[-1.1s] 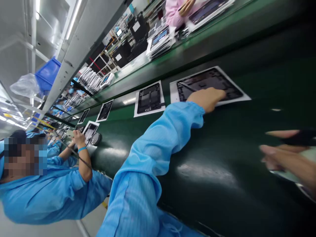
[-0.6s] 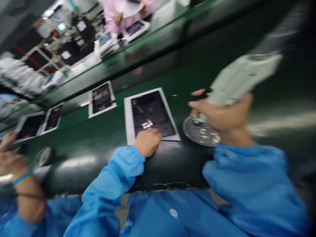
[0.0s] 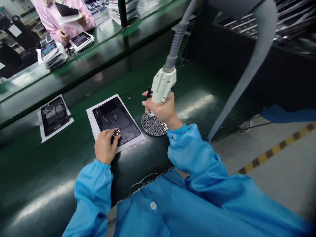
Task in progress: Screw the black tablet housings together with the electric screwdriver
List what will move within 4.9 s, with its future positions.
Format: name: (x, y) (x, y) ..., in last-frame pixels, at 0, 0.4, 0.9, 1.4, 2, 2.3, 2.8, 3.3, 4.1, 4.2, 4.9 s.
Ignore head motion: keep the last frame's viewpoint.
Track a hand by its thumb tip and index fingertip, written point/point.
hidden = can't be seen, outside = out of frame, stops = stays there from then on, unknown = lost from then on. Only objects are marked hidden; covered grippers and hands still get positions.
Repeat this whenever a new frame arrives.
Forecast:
white electric screwdriver: (162, 88) (163, 87) (161, 88) (159, 90) (170, 87) (170, 87) (167, 88) (130, 110) (129, 115) (135, 107) (163, 81)
left hand: (120, 136)/(117, 131) (120, 134)/(119, 133) (117, 133)/(117, 132) (118, 134)/(119, 133) (124, 139)/(125, 140) (126, 139)/(126, 140) (128, 139)/(127, 141) (126, 141)/(130, 137) (125, 141)/(129, 138) stops
right hand: (143, 101)/(144, 96) (144, 101)/(145, 97) (144, 102)/(145, 98) (144, 102)/(145, 98) (146, 104)/(147, 99) (146, 104)/(146, 100) (143, 107)/(144, 101) (115, 125)/(115, 118) (115, 127)/(114, 121) (120, 121)/(120, 116) (142, 97)/(145, 93)

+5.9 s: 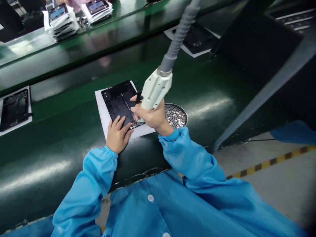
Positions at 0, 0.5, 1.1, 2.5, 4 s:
white electric screwdriver: (155, 92) (144, 100) (143, 103) (150, 101) (209, 71)
black tablet housing on white sheet: (123, 108) (124, 107) (125, 108) (126, 107) (82, 84)
left hand: (132, 130)/(131, 124) (134, 130)/(133, 124) (134, 130)/(134, 125) (134, 130)/(133, 123) (73, 89)/(67, 86)
right hand: (131, 107)/(133, 101) (123, 115)/(124, 109) (122, 119)/(124, 114) (127, 116)/(129, 110) (186, 81)/(192, 75)

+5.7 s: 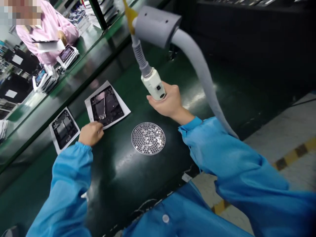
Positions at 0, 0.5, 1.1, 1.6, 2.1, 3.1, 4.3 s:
white electric screwdriver: (154, 85) (172, 85) (146, 104) (145, 106) (147, 100) (115, 131) (117, 128)
black tablet housing on white sheet: (107, 106) (98, 151) (98, 151) (96, 152) (93, 158) (92, 153) (94, 154)
left hand: (102, 130)/(103, 129) (117, 168)/(119, 163) (112, 151)/(110, 147) (112, 150)/(111, 150) (115, 152)/(116, 151) (124, 149)/(122, 151) (124, 150)/(123, 153)
right hand: (147, 98)/(149, 93) (138, 111)/(144, 103) (130, 122)/(131, 116) (129, 124)/(130, 119) (117, 129)/(123, 116) (103, 150)/(104, 142) (107, 147)/(106, 139)

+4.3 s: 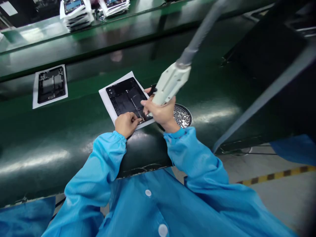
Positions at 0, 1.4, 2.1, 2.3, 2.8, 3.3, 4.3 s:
white electric screwdriver: (170, 84) (198, 69) (194, 68) (193, 69) (213, 67) (207, 63) (201, 66)
left hand: (140, 120)/(136, 122) (137, 122)/(136, 115) (138, 122)/(136, 115) (138, 123)/(136, 115) (163, 118)/(160, 113) (165, 124)/(162, 121) (134, 123)/(132, 117)
right hand: (142, 101)/(145, 94) (164, 82)/(169, 79) (161, 85)/(166, 80) (160, 84)/(166, 80) (166, 88)/(171, 80) (168, 77)/(173, 75) (165, 81)/(171, 79)

